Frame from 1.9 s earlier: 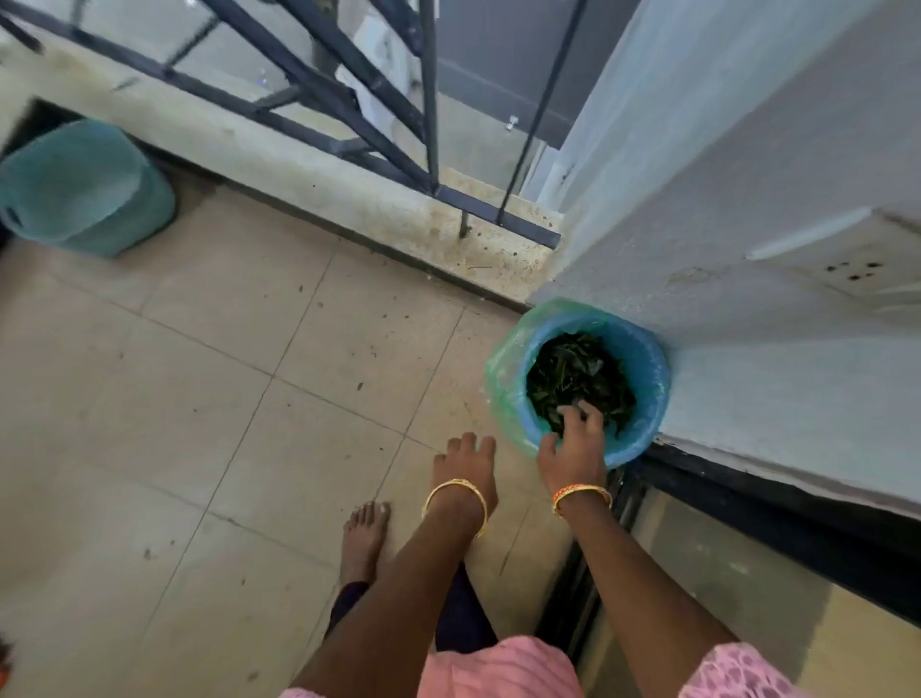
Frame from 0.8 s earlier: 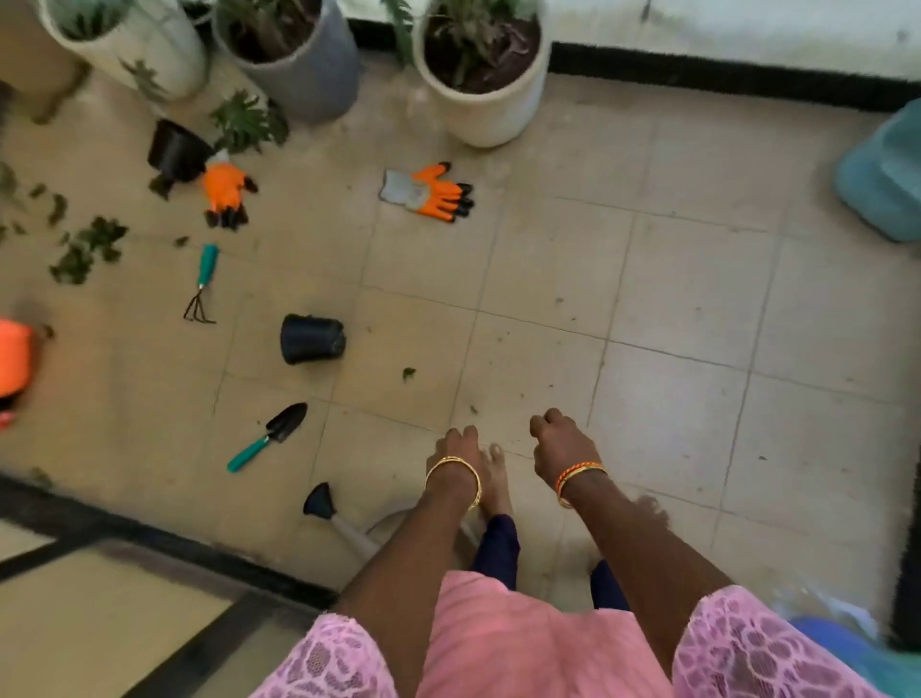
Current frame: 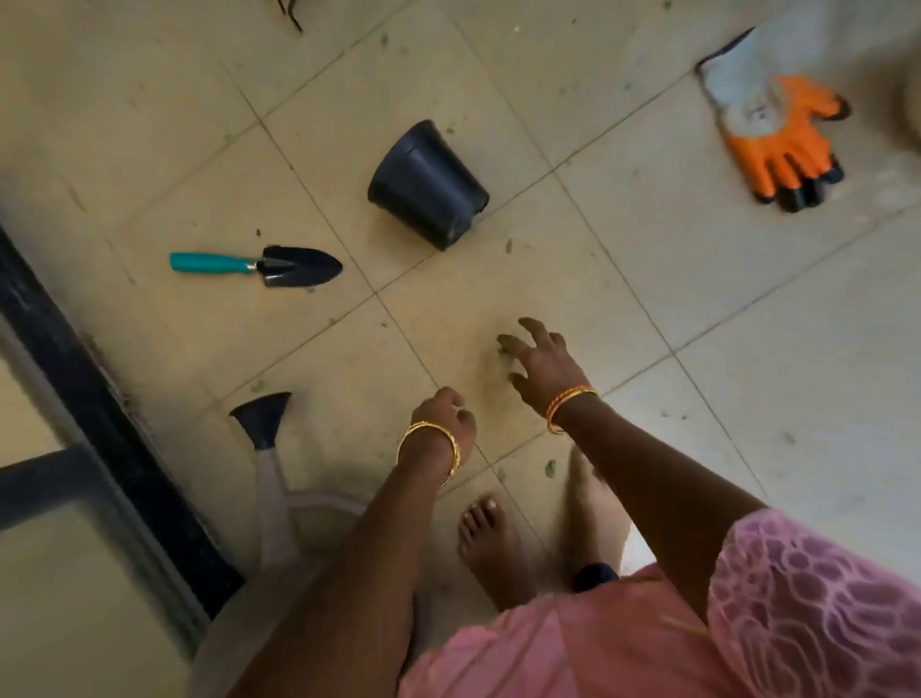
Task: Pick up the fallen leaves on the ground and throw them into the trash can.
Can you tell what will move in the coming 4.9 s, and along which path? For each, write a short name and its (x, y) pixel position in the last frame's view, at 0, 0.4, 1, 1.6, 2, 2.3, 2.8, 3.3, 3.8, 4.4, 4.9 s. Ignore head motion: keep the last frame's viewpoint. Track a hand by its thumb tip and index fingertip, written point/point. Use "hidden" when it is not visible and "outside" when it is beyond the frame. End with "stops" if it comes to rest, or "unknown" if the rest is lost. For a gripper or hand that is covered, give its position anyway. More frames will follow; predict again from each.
left hand: (459, 407)/(458, 402) (458, 394)/(465, 392) (558, 65)/(552, 131) outside outside outside outside outside outside outside outside
right hand: (515, 374)/(504, 335) (522, 355)/(514, 351) (645, 116)/(626, 58) outside outside outside outside outside outside outside outside

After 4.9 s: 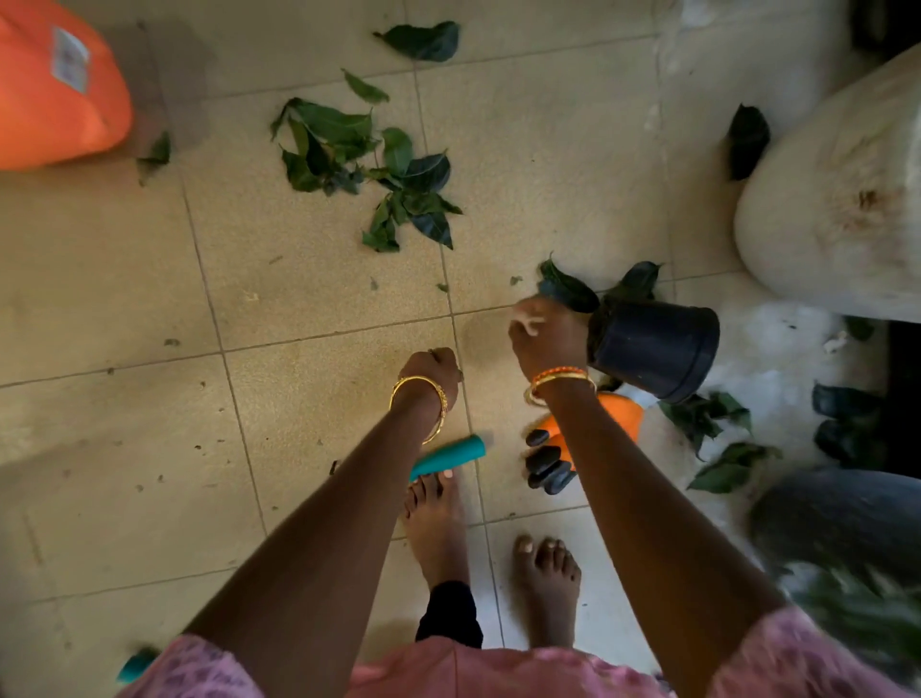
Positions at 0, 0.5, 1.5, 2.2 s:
small black plastic pot: (655, 348) (655, 348) (628, 341) (473, 386)
left hand: (444, 361)/(457, 382) (468, 352)/(481, 372) (489, 391)/(486, 397) (500, 414)/(492, 427)
right hand: (515, 321)/(515, 304) (547, 320)/(534, 303) (647, 375)/(652, 365) (622, 303)/(659, 297)

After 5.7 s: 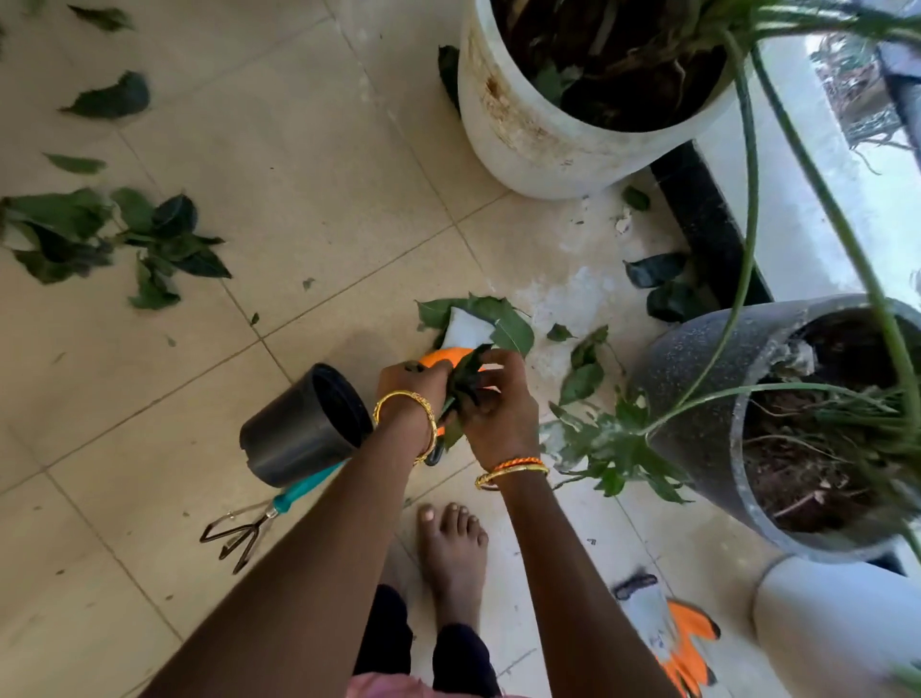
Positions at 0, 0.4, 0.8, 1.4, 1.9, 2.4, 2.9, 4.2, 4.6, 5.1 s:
orange gardening glove: (452, 357) (452, 357) (452, 357) (452, 357) (452, 357) (450, 385) (476, 457) (498, 468) stops
bunch of green leaves: (463, 386) (447, 391) (448, 410) (449, 415) (404, 413) (395, 409) (398, 419) (409, 410) (445, 409) (392, 380)
left hand: (449, 360)/(445, 381) (430, 376)/(429, 390) (442, 391)/(438, 403) (450, 369)/(447, 399) (392, 376)/(383, 392) (390, 379)/(381, 398) (396, 393)/(389, 402) (399, 387)/(395, 401) (446, 375)/(441, 388) (375, 337)/(360, 359)
right hand: (461, 399)/(471, 369) (415, 485)/(412, 459) (431, 519)/(440, 506) (452, 425)/(438, 398) (431, 385)/(432, 369) (469, 402)/(475, 387) (517, 460)/(529, 454) (488, 337)/(480, 328) (465, 400)/(480, 363) (430, 337)/(438, 304)

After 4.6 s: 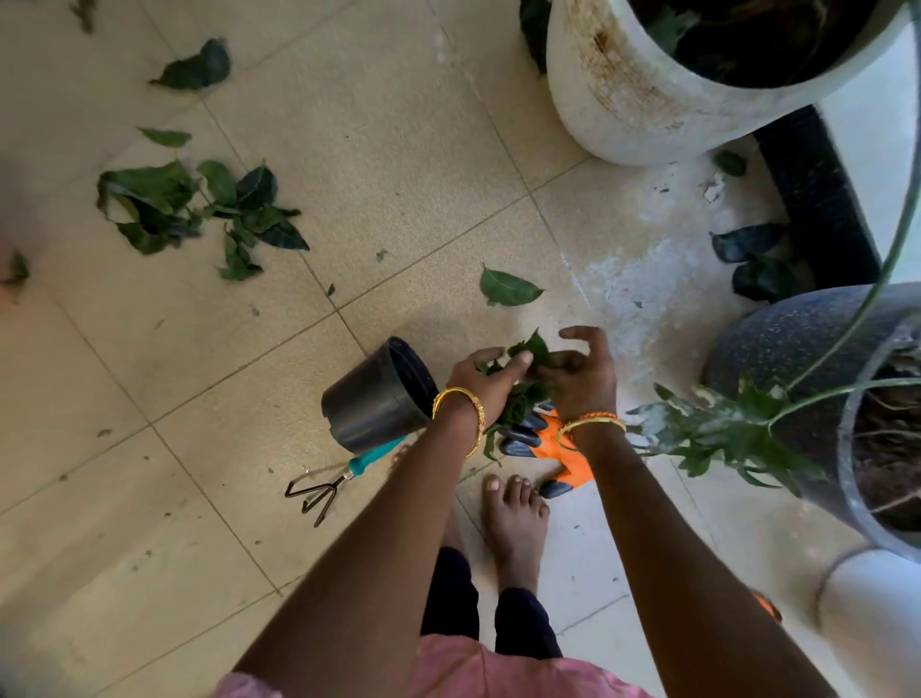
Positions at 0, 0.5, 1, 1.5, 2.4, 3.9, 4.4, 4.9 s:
bunch of green leaves: (521, 386) (468, 355) (479, 347) (530, 331) (523, 321) (499, 383) (467, 360) (534, 288)
left hand: (526, 351)/(517, 364) (454, 312)/(434, 333) (474, 313)/(480, 328) (518, 291)/(521, 315) (530, 284)/(525, 304) (509, 314)/(514, 358) (489, 304)/(470, 326) (551, 254)/(541, 271)
right hand: (540, 377)/(557, 340) (502, 311)/(510, 278) (519, 315)/(506, 303) (611, 271)/(615, 243) (697, 250)/(692, 245) unknown

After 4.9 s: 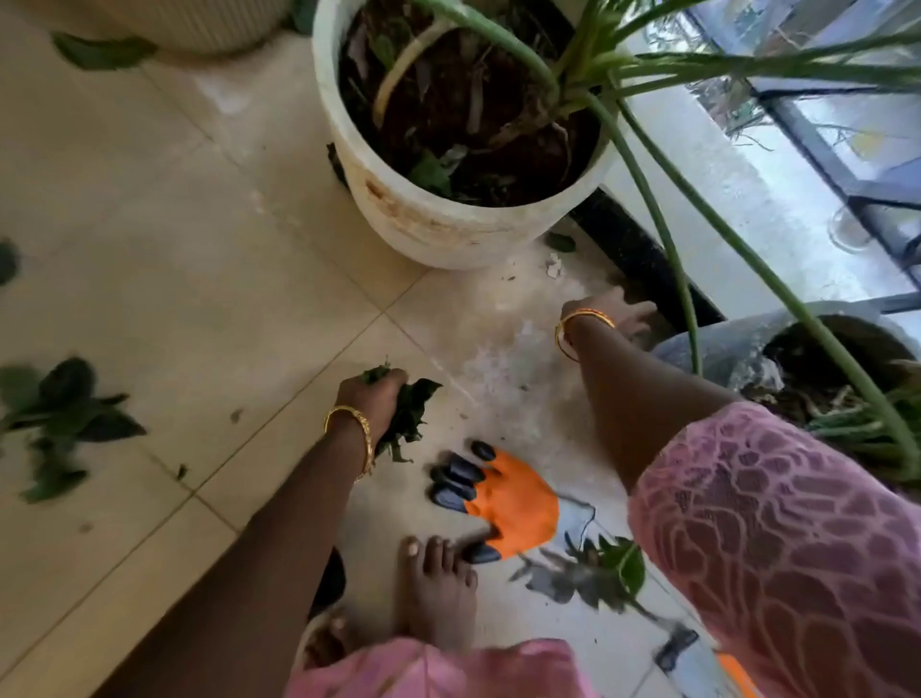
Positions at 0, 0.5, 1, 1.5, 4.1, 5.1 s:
bunch of green leaves: (404, 412) (422, 411) (454, 392) (417, 393) outside outside
left hand: (411, 373)/(407, 391) (440, 368)/(411, 381) (463, 351)/(456, 371) (435, 352)/(426, 367) outside outside
right hand: (462, 547)/(438, 481) (550, 304)/(536, 298) (504, 324)/(497, 323) (556, 260)/(551, 242) unknown

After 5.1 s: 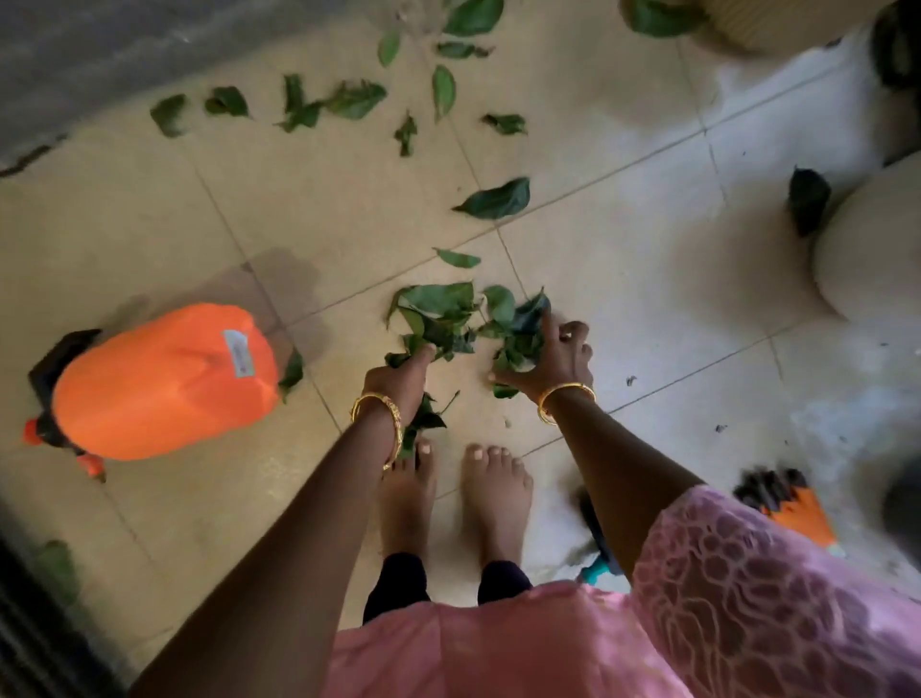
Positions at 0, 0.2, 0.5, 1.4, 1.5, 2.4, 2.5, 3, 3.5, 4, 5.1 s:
bunch of green leaves: (419, 407) (414, 413) (425, 430) (437, 414) (433, 412) (427, 446) (402, 447) (396, 421) (382, 392) (364, 394) (388, 428)
cluster of green leaves: (468, 322) (468, 322) (468, 322) (468, 322) (468, 322) (468, 322) (468, 322) (468, 322) (468, 322) (426, 309) hidden
left hand: (429, 342)/(413, 376) (428, 350)/(409, 380) (447, 369)/(424, 399) (448, 392)/(428, 390) (452, 382)/(422, 386) (435, 417)/(424, 428) (415, 422)/(402, 430) (425, 378)/(388, 397) (382, 350)/(367, 368) (373, 344)/(374, 373) (393, 404)/(393, 392)
right hand: (494, 376)/(542, 315) (496, 376)/(542, 325) (537, 373)/(540, 359) (524, 377)/(532, 320) (526, 367)/(526, 307) (491, 414)/(482, 413) (505, 413)/(509, 413) (441, 402)/(444, 402) (429, 310)/(465, 253) (419, 341)/(395, 313) (414, 369)/(408, 371)

